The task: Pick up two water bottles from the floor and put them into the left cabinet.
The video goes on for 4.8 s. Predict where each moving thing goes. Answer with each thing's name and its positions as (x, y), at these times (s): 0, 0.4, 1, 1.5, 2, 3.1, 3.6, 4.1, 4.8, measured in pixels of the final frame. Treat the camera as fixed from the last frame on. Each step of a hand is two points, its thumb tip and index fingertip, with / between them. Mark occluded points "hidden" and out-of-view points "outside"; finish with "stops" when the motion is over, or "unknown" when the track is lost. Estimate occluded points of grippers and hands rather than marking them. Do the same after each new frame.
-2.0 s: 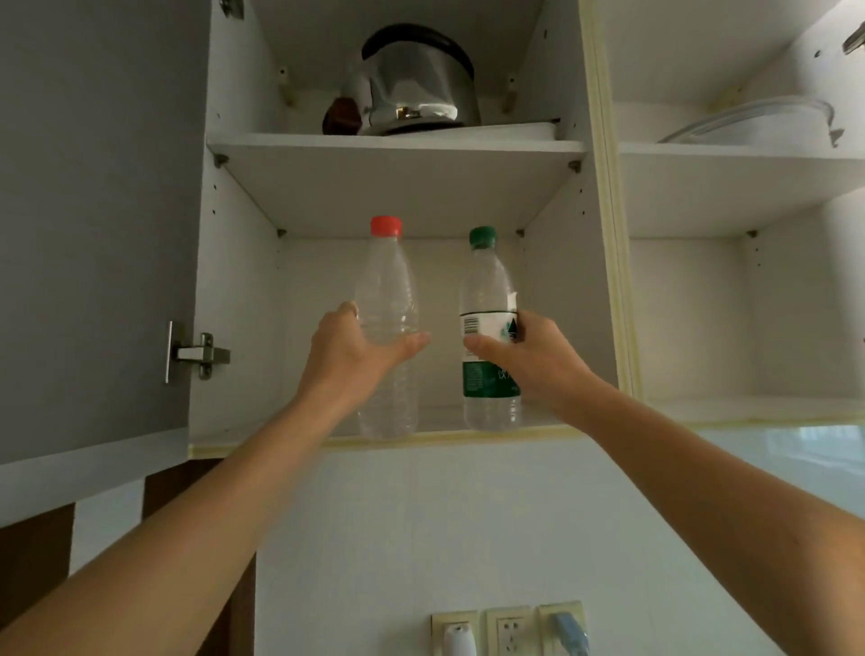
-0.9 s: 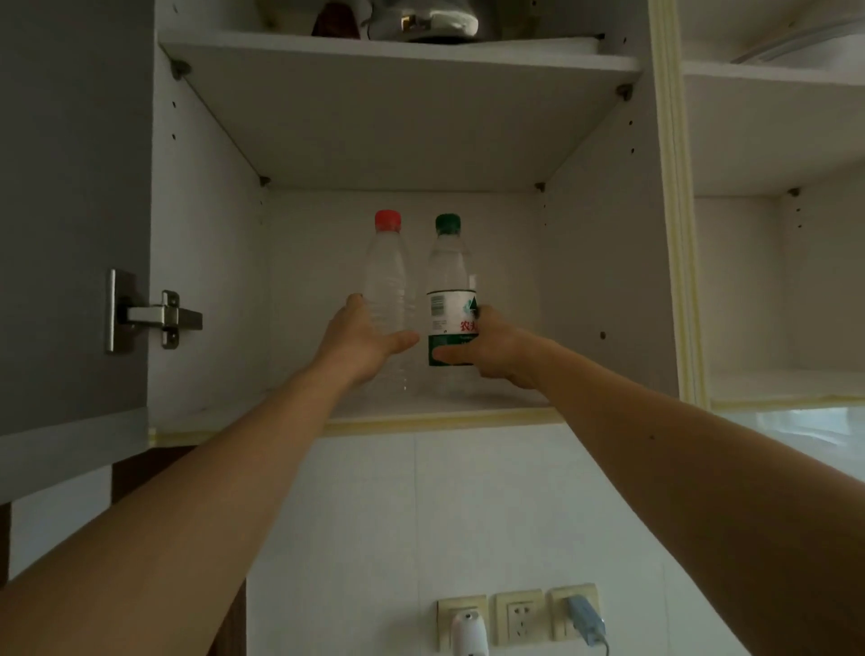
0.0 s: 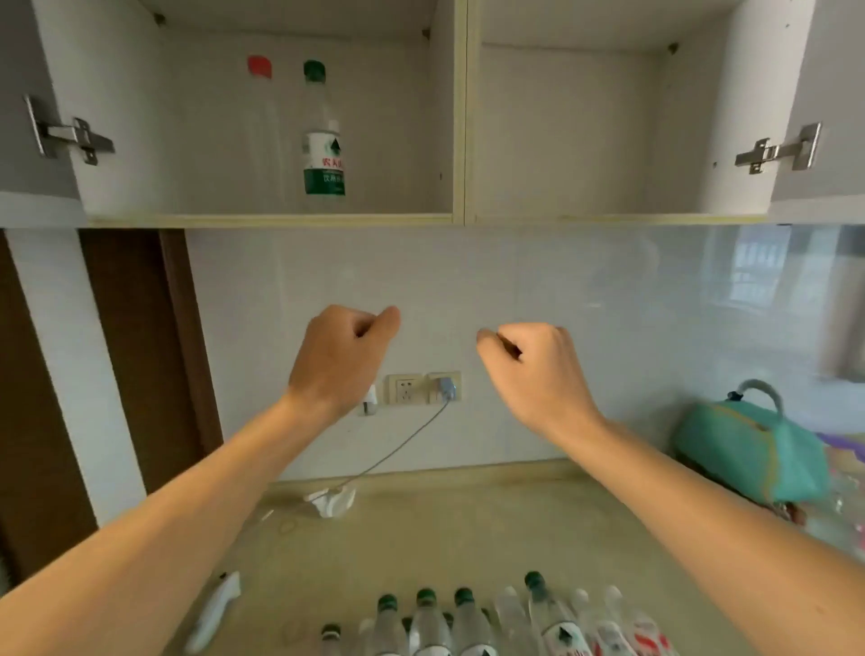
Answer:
left hand: (392, 310)/(354, 356) (461, 654)/outside outside outside outside outside outside outside outside
right hand: (485, 334)/(527, 363) outside outside outside outside outside outside outside outside

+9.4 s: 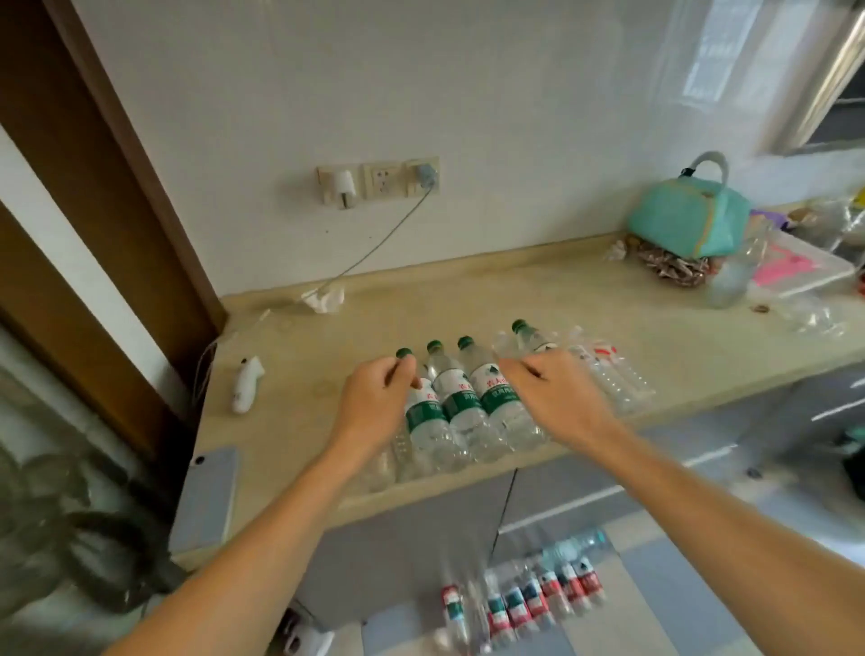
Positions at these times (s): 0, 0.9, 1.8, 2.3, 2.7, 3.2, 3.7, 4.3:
clear bottle with wide white cap: hidden hidden (518, 575) (529, 607) (540, 597) (543, 626) outside outside
blue-tinted bottle with blue cap: (572, 549) (572, 549) (572, 549) (591, 585) (587, 592) (585, 619) (560, 645) (558, 651)
left hand: (410, 353)/(418, 387) (562, 557)/(549, 552) (540, 598)/(521, 571) (554, 605)/(542, 582) (553, 602)/(544, 586) (549, 635)/(544, 618) outside/(519, 653) outside/(507, 655)
right hand: (503, 362)/(532, 399) (642, 565)/(639, 564) (564, 581)/(556, 555) (609, 560)/(614, 558) (613, 570)/(615, 575) (588, 604)/(586, 591) (558, 655)/(553, 624) outside/(552, 642)

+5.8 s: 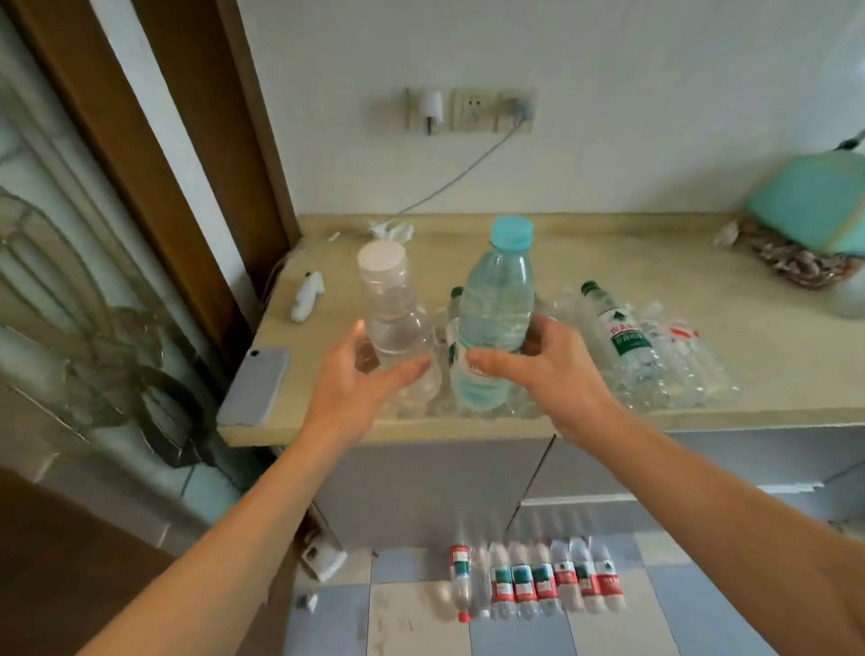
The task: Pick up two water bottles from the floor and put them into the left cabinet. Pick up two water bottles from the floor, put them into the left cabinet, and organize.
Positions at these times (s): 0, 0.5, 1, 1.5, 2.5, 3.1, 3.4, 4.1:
clear bottle with wide white cap: (399, 329) outside outside outside outside outside outside hidden
blue-tinted bottle with blue cap: (493, 315) outside outside outside outside outside outside hidden
left hand: (430, 359)/(404, 324) outside outside outside outside outside outside (438, 374)/(416, 413)
right hand: (469, 358)/(480, 324) outside outside outside outside outside outside (505, 398)/(534, 431)

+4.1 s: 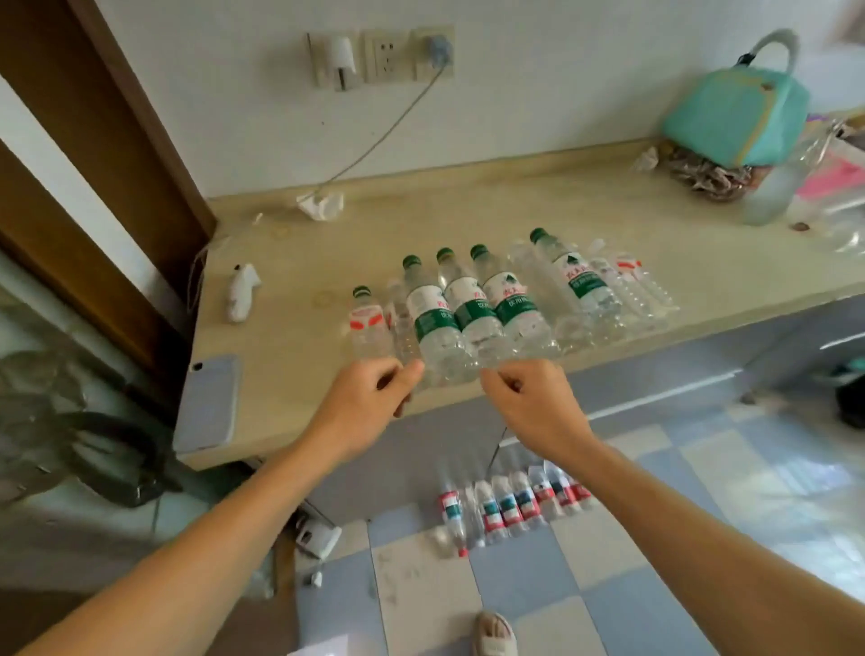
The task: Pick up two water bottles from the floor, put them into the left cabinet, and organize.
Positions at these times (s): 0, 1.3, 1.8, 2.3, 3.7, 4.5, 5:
red-label bottle with red cap: (453, 518) (453, 518) (452, 520) (456, 527) (447, 546) (441, 497) (356, 370)
clear squarish bottle with white cap: (472, 514) (472, 514) (474, 521) (480, 527) (477, 540) (501, 489) (453, 356)
left hand: (417, 361)/(402, 405) (460, 550)/(448, 550) (455, 552)/(456, 559) (446, 534)/(442, 540) (458, 559)/(443, 547) (463, 517)/(445, 504) (402, 403)/(376, 377)
right hand: (488, 371)/(525, 400) (481, 544)/(480, 552) (477, 550)/(473, 559) (482, 530)/(489, 532) (466, 554)/(474, 541) (485, 512)/(489, 493) (427, 399)/(431, 370)

